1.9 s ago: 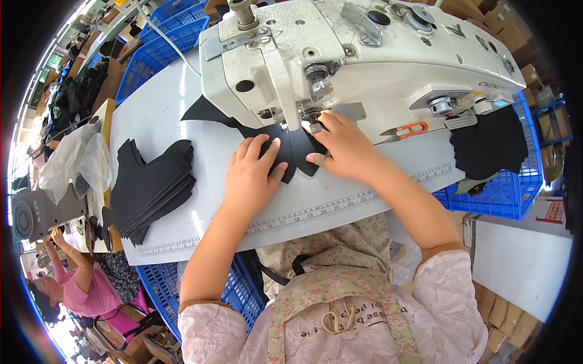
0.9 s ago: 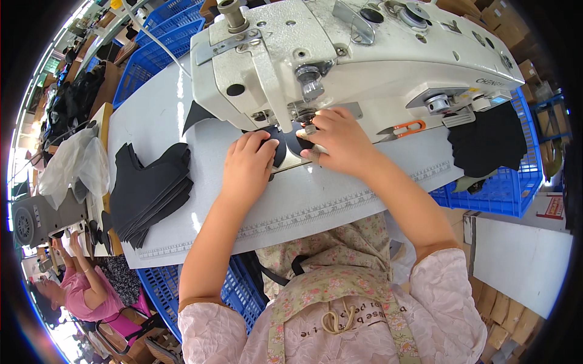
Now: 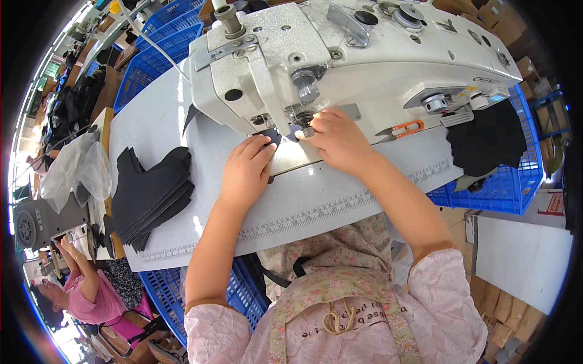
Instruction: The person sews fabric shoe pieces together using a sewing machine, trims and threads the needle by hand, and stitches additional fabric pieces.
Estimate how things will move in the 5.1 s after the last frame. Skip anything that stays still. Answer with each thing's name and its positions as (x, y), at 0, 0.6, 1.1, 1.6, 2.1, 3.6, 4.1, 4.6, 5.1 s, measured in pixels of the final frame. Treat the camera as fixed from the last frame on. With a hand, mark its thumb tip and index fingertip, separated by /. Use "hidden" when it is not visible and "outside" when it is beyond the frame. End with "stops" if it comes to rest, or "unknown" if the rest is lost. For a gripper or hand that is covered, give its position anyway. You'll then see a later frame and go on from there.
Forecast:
black fabric shoe panel: (147, 189) (147, 189) (147, 189) (147, 189) (147, 189) (149, 185) (147, 184) (188, 189) (244, 224)
black fabric shoe panel: (486, 136) (486, 136) (486, 136) (486, 136) (486, 136) (486, 136) (488, 132) (491, 141) (365, 192)
left hand: (267, 156)/(273, 146) (270, 155)/(277, 144) (267, 154)/(273, 140) (268, 149)/(272, 135) (266, 149)/(268, 139) (169, 181)/(157, 163) (144, 192)/(140, 181) (227, 212)/(232, 191) (272, 200)/(253, 169)
right hand: (315, 144)/(304, 138) (312, 144)/(304, 140) (309, 143)/(306, 140) (310, 142)/(303, 136) (306, 142)/(296, 133) (377, 179)/(373, 171) (467, 170)/(473, 142) (502, 159)/(508, 151) (330, 241)/(331, 225)

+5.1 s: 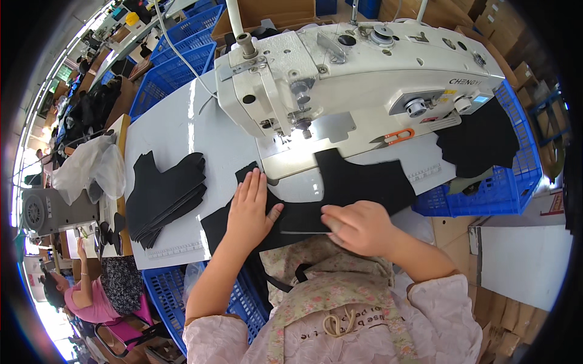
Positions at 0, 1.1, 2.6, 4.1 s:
black fabric shoe panel: (251, 220) (262, 202) (257, 190) (262, 190)
black fabric shoe panel: (358, 189) (336, 191) (330, 178) (329, 182)
left hand: (277, 203)/(261, 174) (289, 184)/(290, 158) (286, 176)/(288, 153) (285, 177)/(285, 154)
right hand: (329, 237)/(329, 221) (310, 176)/(303, 158) (358, 153)/(361, 145) (337, 163)/(338, 145)

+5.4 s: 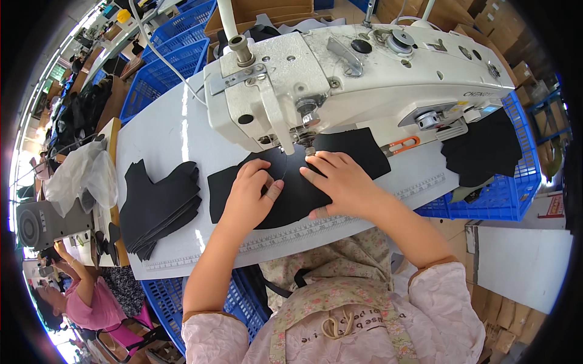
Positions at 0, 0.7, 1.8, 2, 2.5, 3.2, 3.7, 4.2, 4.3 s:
black fabric shoe panel: (248, 187) (250, 180) (244, 177) (244, 174) (242, 170) (240, 163) (239, 160) (233, 155) (235, 156)
black fabric shoe panel: (332, 168) (336, 164) (330, 159) (332, 159) (325, 159) (323, 155) (310, 172) (304, 171) (304, 171)
left hand: (276, 182)/(268, 181) (289, 212)/(302, 191) (278, 195)/(290, 178) (278, 196)/(287, 179) (268, 202)/(278, 165) (268, 194)/(279, 161) (260, 187)/(280, 173) (266, 177)/(278, 161) (271, 182)/(275, 163)
right hand: (313, 214)/(306, 170) (316, 192)/(306, 171) (324, 175)/(305, 163) (322, 176)/(302, 167) (328, 171)/(306, 167) (318, 169)/(297, 164) (324, 162)/(307, 162) (323, 158)/(308, 156) (318, 163)/(308, 155)

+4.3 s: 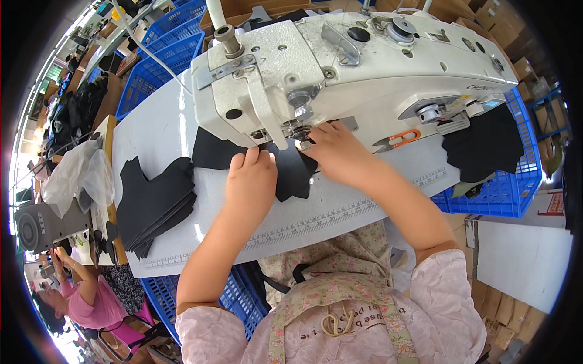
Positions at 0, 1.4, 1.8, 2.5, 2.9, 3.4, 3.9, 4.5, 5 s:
black fabric shoe panel: (230, 151) (218, 147) (211, 143) (208, 139) (190, 131) stops
black fabric shoe panel: (301, 166) (301, 164) (297, 157) (296, 150) (278, 14) (278, 14) stops
right hand: (315, 157)/(304, 149) (304, 166)/(302, 144) (304, 156)/(301, 143) (317, 153)/(309, 152) (316, 154)/(310, 150) (314, 155)/(308, 151) stops

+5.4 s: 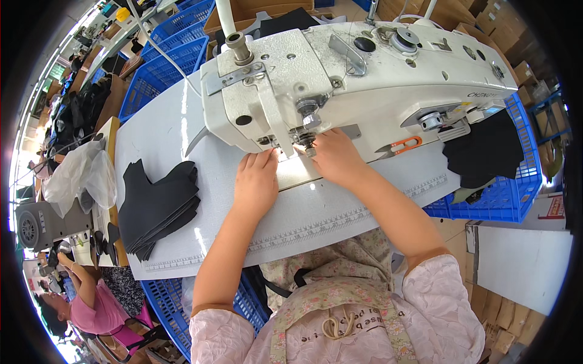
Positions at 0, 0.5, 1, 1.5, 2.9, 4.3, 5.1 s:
black fabric shoe panel: (154, 198) (154, 198) (153, 199) (149, 193) (257, 212) (256, 206) (257, 207)
black fabric shoe panel: (483, 147) (483, 147) (483, 147) (485, 142) (338, 201) (340, 193) (339, 191)
left hand: (270, 171)/(274, 153) (269, 161)/(272, 152) (162, 217)/(148, 195) (146, 208)/(144, 201) (289, 200)/(286, 167) (288, 190)/(286, 159) (292, 189)/(294, 160)
right hand: (314, 157)/(309, 156) (313, 152)/(314, 148) (416, 190)/(412, 181) (473, 174)/(474, 159) (312, 187)/(306, 164) (309, 179)/(308, 161) (436, 147)/(444, 138)

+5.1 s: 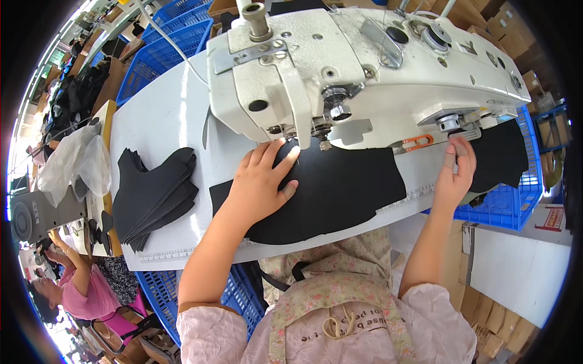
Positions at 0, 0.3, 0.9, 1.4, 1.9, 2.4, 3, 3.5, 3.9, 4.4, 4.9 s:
black fabric shoe panel: (257, 198) (256, 198) (256, 199) (254, 198) (251, 188) (247, 176) (248, 175) (245, 174) (245, 171) (242, 167) (239, 160)
black fabric shoe panel: (344, 187) (344, 187) (344, 187) (336, 188) (340, 178) (339, 162) (340, 158) (342, 155) (343, 152) (338, 152) (335, 148)
left hand: (294, 182)/(297, 151) (291, 182)/(295, 151) (290, 181)/(293, 152) (289, 182)/(287, 150) (288, 173)/(280, 142) (283, 156)/(273, 135) (278, 164)/(271, 172) (296, 205)/(307, 180) (281, 195)/(293, 175) (277, 187)/(291, 168) (284, 182)/(294, 166)

